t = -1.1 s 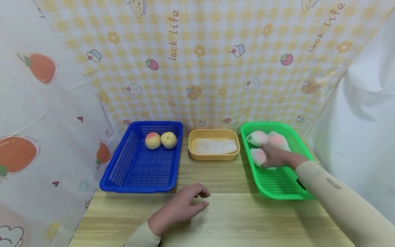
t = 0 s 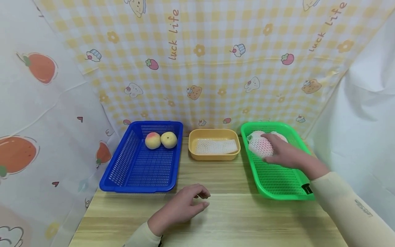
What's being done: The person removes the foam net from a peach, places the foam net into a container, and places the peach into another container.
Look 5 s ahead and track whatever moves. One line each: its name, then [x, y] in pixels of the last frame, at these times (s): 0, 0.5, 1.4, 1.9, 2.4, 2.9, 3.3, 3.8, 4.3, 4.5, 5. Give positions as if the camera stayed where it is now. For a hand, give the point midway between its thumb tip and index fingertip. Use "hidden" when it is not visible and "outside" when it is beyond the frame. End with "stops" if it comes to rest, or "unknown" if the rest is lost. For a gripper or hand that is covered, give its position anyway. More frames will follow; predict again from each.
pink peach: [263, 148] [253, 155] [231, 176] [221, 188] [219, 192] stops
white foam net: [261, 147] [251, 155] [229, 176] [219, 188] [217, 192] stops
right hand: [260, 147] [249, 156] [229, 177] [221, 188] [217, 193] stops

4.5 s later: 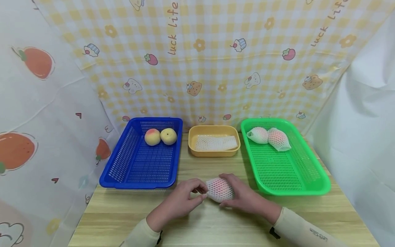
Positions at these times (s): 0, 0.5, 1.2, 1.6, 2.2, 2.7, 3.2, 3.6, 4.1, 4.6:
pink peach: [220, 189] [219, 190] [222, 187] [221, 187] [219, 190] [218, 190] [216, 190] [215, 190] [212, 191] [211, 190]
right hand: [218, 191] [217, 191] [220, 189] [219, 190] [217, 192] [215, 193] [213, 194] stops

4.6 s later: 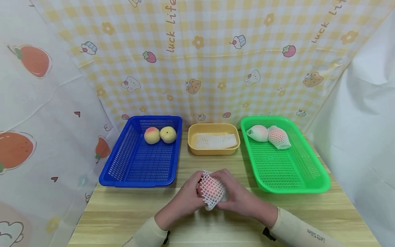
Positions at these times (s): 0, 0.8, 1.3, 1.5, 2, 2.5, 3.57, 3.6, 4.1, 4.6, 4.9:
pink peach: [210, 189] [207, 188] [206, 188] stops
white foam net: [212, 190] [213, 190] [215, 189] [214, 188] [215, 188] [215, 187] [230, 164] [230, 164] [231, 156] [226, 136] [220, 130]
right hand: [210, 193] [212, 192] [216, 193] [218, 192] [218, 191] [220, 190] [235, 169] [235, 168] [236, 158] [230, 137] [225, 129]

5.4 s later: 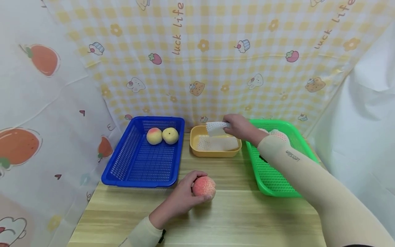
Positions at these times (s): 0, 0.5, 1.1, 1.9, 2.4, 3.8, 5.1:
white foam net: [218, 128] [214, 129] [213, 130] [213, 139] [213, 140] [222, 139] [222, 139]
right hand: [221, 128] [218, 128] [219, 130] [217, 145] [217, 147] [218, 148] [224, 180]

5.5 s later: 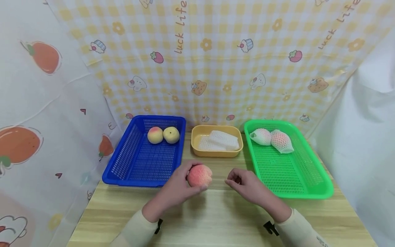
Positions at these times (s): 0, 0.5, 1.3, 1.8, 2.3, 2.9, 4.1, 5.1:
pink peach: [199, 176] [179, 150] [162, 137] [162, 137] [164, 143] [166, 148] [168, 150] [169, 150]
left hand: [202, 176] [182, 149] [164, 137] [164, 138] [167, 143] [167, 146] [167, 146] [175, 139]
right hand: [225, 183] [225, 185] [224, 194] [224, 195] [223, 197] stops

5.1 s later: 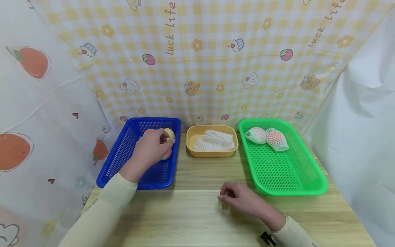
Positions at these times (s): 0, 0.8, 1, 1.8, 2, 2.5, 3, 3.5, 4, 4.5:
left hand: [169, 140] [201, 177] [206, 186] [208, 200] stops
right hand: [218, 199] [217, 199] [218, 199] [218, 199] [218, 199] [220, 195] [246, 164] [259, 149] [262, 143] [268, 136]

